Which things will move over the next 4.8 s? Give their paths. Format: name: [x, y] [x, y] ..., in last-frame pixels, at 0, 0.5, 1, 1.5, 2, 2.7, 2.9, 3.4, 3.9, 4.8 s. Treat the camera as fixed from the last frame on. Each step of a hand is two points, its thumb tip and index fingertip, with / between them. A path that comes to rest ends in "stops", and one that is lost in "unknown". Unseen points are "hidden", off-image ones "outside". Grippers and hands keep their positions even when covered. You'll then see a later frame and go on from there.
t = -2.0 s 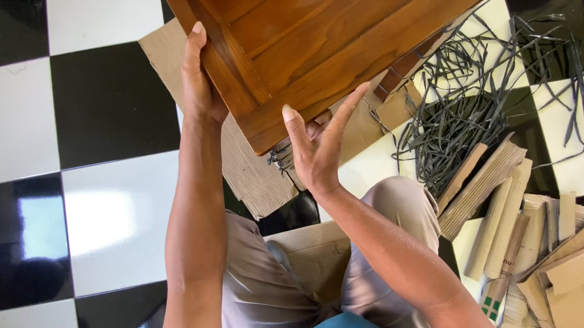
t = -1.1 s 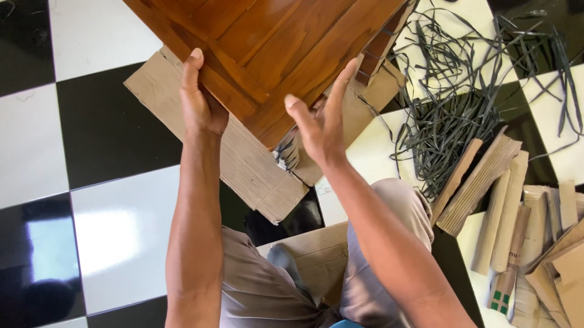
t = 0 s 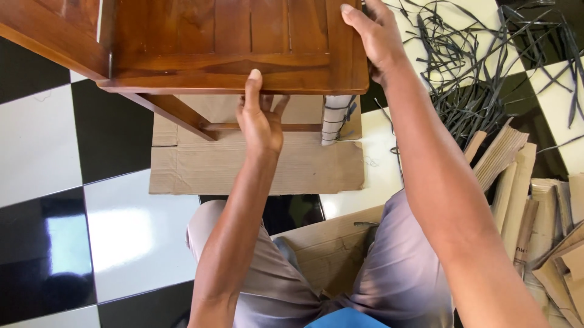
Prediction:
varnished wooden chair: [210, 41] [212, 42] [218, 42] [226, 44] [226, 47] [228, 32] stops
large flat cardboard sheet: [246, 146] [257, 144] [259, 146] [274, 146] [279, 150] [284, 143] stops
black rubber strap: hidden hidden hidden hidden hidden hidden hidden [409, 170] [405, 178] [387, 168]
left hand: [254, 79]/[261, 76] [184, 73]/[194, 73] [176, 76]/[189, 71] [207, 84]/[217, 80] [220, 103]/[226, 100] [345, 132]/[343, 131] [366, 148]/[365, 146] [381, 179]/[377, 174] [372, 186]/[371, 181] [371, 185]/[367, 181]
right hand: [347, 11]/[344, 2] [352, 37]/[367, 13] [360, 56]/[378, 27] [385, 31]/[396, 7] [389, 25]/[394, 9] [354, 113]/[363, 96] [358, 153]/[362, 141] [384, 192]/[388, 186] [389, 208]/[391, 202] [365, 202]/[361, 199]

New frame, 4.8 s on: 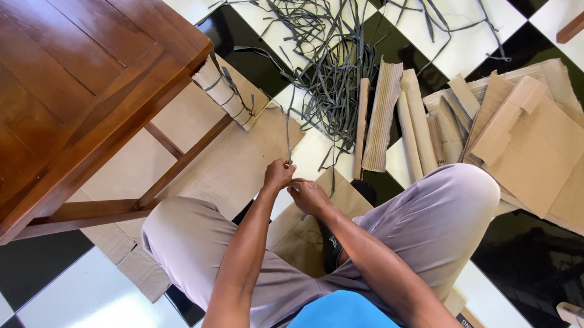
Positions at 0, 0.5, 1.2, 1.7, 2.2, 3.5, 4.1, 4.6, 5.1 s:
narrow folded cardboard strip: [361, 128] [361, 128] [361, 128] [361, 128] [361, 128] [305, 119] [252, 152] [231, 160] [191, 177]
black rubber strap: [288, 150] [289, 182] [314, 196] [292, 238] stops
left hand: [295, 168]/[292, 165] [292, 167]/[296, 164] [311, 206]/[313, 201] [310, 192]/[305, 183] [298, 190]/[296, 179] [289, 175]/[288, 172] [258, 176]/[254, 166] [231, 193]/[231, 183] [162, 190]/[166, 182]
right hand: [289, 190]/[287, 188] [297, 230]/[300, 232] [326, 171]/[340, 165] [345, 181]/[353, 174] [324, 176]/[327, 163] [311, 169]/[310, 173] [263, 209]/[260, 208] [245, 182]/[227, 176] [232, 150]/[227, 144]

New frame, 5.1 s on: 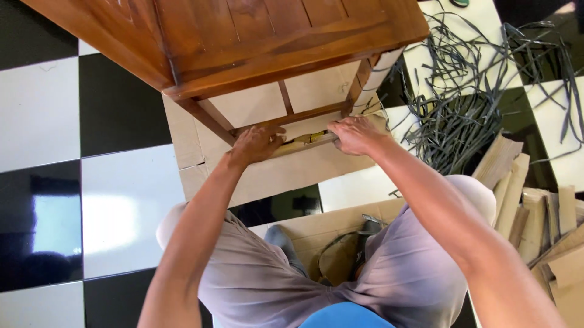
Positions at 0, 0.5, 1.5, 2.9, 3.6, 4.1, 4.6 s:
narrow folded cardboard strip: [303, 142] [297, 133] [288, 124] [289, 133] [283, 134] stops
black rubber strap: hidden hidden hidden hidden hidden [382, 122] [382, 136]
left hand: [281, 139]/[282, 134] [271, 148]/[271, 136] [266, 136]/[255, 124] [269, 145]/[259, 141] [322, 160]/[321, 140] [331, 192]/[330, 176] [334, 185]/[332, 179]
right hand: [339, 142]/[337, 134] [330, 132]/[325, 123] [317, 116]/[311, 106] [318, 142]/[312, 121] [359, 159]/[361, 149] [380, 142]/[387, 126] [386, 145]/[389, 138]

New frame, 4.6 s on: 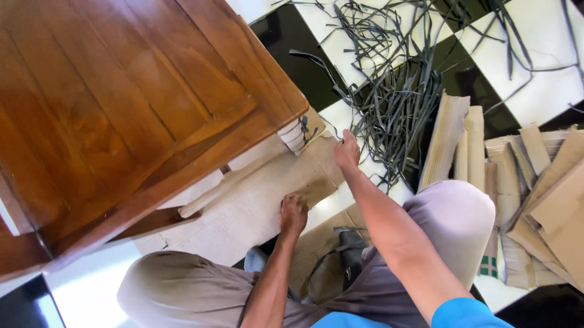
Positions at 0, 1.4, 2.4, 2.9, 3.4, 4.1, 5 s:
black rubber strap: [336, 134] [292, 213] [287, 200] [298, 188] [288, 176] [285, 168] [289, 166]
left hand: [306, 205]/[303, 198] [282, 191]/[280, 186] [278, 185]/[276, 187] [269, 171]/[266, 162] [270, 164]/[266, 148] [278, 147]/[276, 155] [282, 147]/[280, 152]
right hand: [343, 143]/[343, 132] [304, 231]/[306, 230] [287, 207]/[288, 204] [298, 190]/[300, 194] [288, 178]/[287, 176] [285, 159]/[284, 160] [287, 161]/[285, 162]

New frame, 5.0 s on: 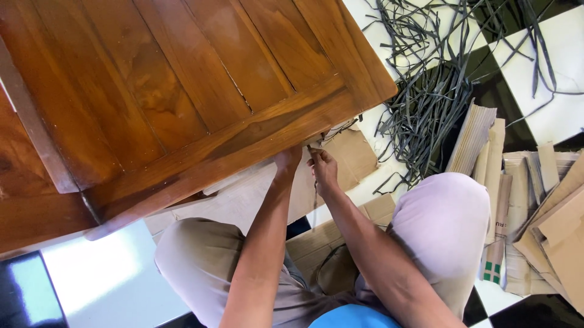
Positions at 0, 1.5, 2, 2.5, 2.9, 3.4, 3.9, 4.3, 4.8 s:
black rubber strap: [312, 155] [314, 145] [301, 138] [318, 143] [307, 145] [307, 147] [307, 149] [310, 146] [316, 135]
left hand: [306, 135]/[302, 140] [299, 139]/[298, 140] [299, 139]/[299, 142] [307, 137]/[302, 146] [303, 143]/[298, 150] [300, 144]/[294, 149] [301, 142]/[295, 152] [303, 137]/[302, 135] [309, 141]/[309, 136]
right hand: [312, 150]/[309, 150] [310, 137]/[302, 138] [304, 127]/[296, 143] [325, 143]/[313, 146] [304, 148]/[312, 136] [301, 151]/[307, 136] [307, 150]/[305, 147] [309, 149]/[308, 149] [320, 149]/[314, 141]

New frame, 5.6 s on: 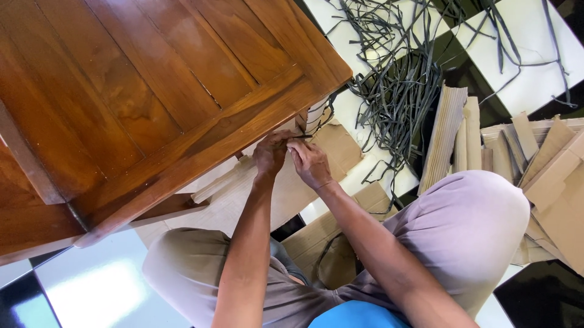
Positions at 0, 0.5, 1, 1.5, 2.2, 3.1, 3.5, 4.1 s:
left hand: [289, 141]/[292, 135] [291, 142]/[292, 137] [290, 143]/[292, 137] [292, 145]/[293, 136] [291, 141]/[291, 136] [294, 141]/[292, 136] [285, 135]/[284, 136] [271, 130]/[272, 134]
right hand: [291, 149]/[286, 146] [297, 143]/[298, 139] [297, 144]/[293, 142] [299, 140]/[296, 145] [295, 141]/[293, 146] [295, 137]/[293, 139] [293, 140]/[292, 139] [301, 147]/[300, 145]

